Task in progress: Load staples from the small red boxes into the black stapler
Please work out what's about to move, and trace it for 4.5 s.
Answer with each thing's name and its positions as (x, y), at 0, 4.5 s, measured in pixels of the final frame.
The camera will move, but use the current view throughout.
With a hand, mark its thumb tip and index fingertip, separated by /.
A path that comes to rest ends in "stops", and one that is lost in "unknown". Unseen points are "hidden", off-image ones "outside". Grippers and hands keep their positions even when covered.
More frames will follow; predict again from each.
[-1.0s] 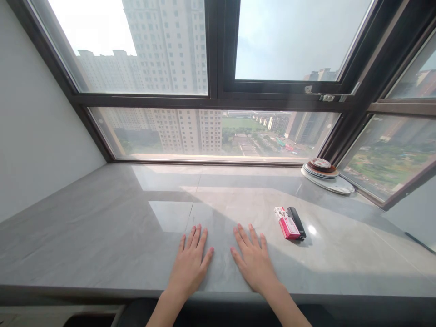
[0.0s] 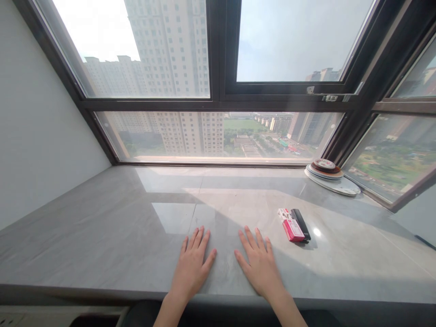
right hand: (238, 252)/(240, 231) (250, 258)/(244, 242)

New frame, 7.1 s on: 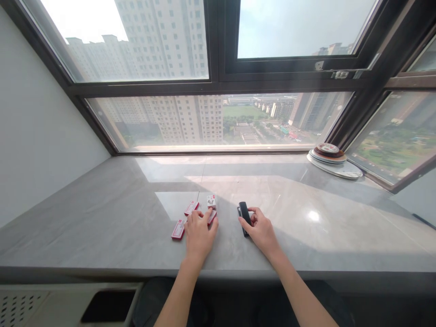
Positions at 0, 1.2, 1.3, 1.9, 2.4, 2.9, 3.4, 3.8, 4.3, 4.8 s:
small red staple box: (212, 217) (230, 237) (230, 237) (232, 237) (229, 234) (229, 234) (224, 235) (233, 236) stops
left hand: (214, 219)/(212, 211) (229, 245)/(228, 224) (227, 245)/(227, 225) (226, 246)/(226, 233) (226, 244)/(228, 225) (225, 243)/(227, 222) (223, 240)/(223, 215) (217, 230)/(218, 236) (229, 231)/(230, 222) (231, 230)/(231, 221)
right hand: (243, 218)/(247, 212) (257, 201)/(253, 200) (268, 205)/(263, 205) (239, 232)/(242, 242) (240, 220)/(238, 220) (225, 216)/(226, 216) (227, 238)/(225, 240) (245, 232)/(247, 237) (265, 219)/(269, 214) (248, 206)/(248, 203)

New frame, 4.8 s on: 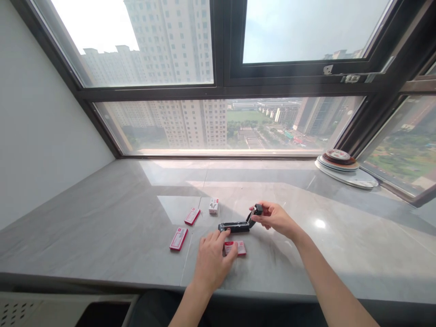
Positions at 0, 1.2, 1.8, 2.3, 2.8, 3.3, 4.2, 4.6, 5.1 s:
black stapler: (243, 224) (249, 232) (253, 238) (255, 240) (223, 233) (190, 225) (186, 226) stops
small white patterned box: (214, 207) (214, 207) (214, 207) (218, 207) (215, 213) (184, 213) (180, 213) stops
left hand: (234, 244)/(234, 233) (194, 237)/(191, 237) (214, 222)/(208, 207) (221, 218)/(219, 205) (218, 221)/(218, 214) (184, 222)/(189, 216) (194, 226)/(198, 216) (233, 245)/(230, 226) (233, 246)/(230, 227)
right hand: (253, 218)/(252, 213) (248, 228)/(251, 226) (250, 229)/(250, 226) (254, 232)/(251, 226) unknown

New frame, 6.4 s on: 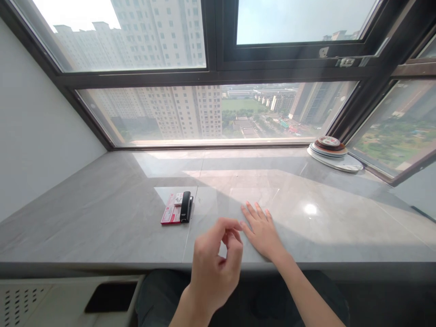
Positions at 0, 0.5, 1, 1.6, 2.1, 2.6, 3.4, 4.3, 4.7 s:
black stapler: (186, 206) (186, 206) (186, 206) (186, 206) (186, 206) (186, 206) (229, 205) (245, 204) (244, 203)

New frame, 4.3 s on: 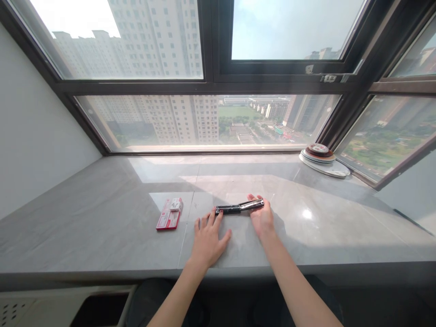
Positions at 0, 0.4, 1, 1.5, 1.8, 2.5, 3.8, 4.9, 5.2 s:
black stapler: (239, 208) (239, 208) (238, 207) (238, 207) (238, 207) (238, 207) (238, 212) (239, 213) (230, 214)
small red staple box: (172, 220) (172, 220) (198, 228) (235, 228) stops
strip of silver staples: hidden hidden hidden hidden hidden (238, 224) (223, 216) hidden hidden
left hand: (227, 230)/(225, 212) (224, 229)/(220, 213) (195, 234)/(200, 226) (229, 235)/(231, 222) (227, 234)/(231, 219) (227, 235)/(230, 216) (226, 222)/(224, 217) stops
right hand: (265, 198)/(257, 197) (271, 216)/(271, 211) (243, 227)/(242, 231) (241, 224)/(247, 233) (245, 223)/(250, 226) (244, 225)/(243, 223) (225, 216)/(222, 217) (255, 203)/(253, 200) (227, 211)/(230, 208)

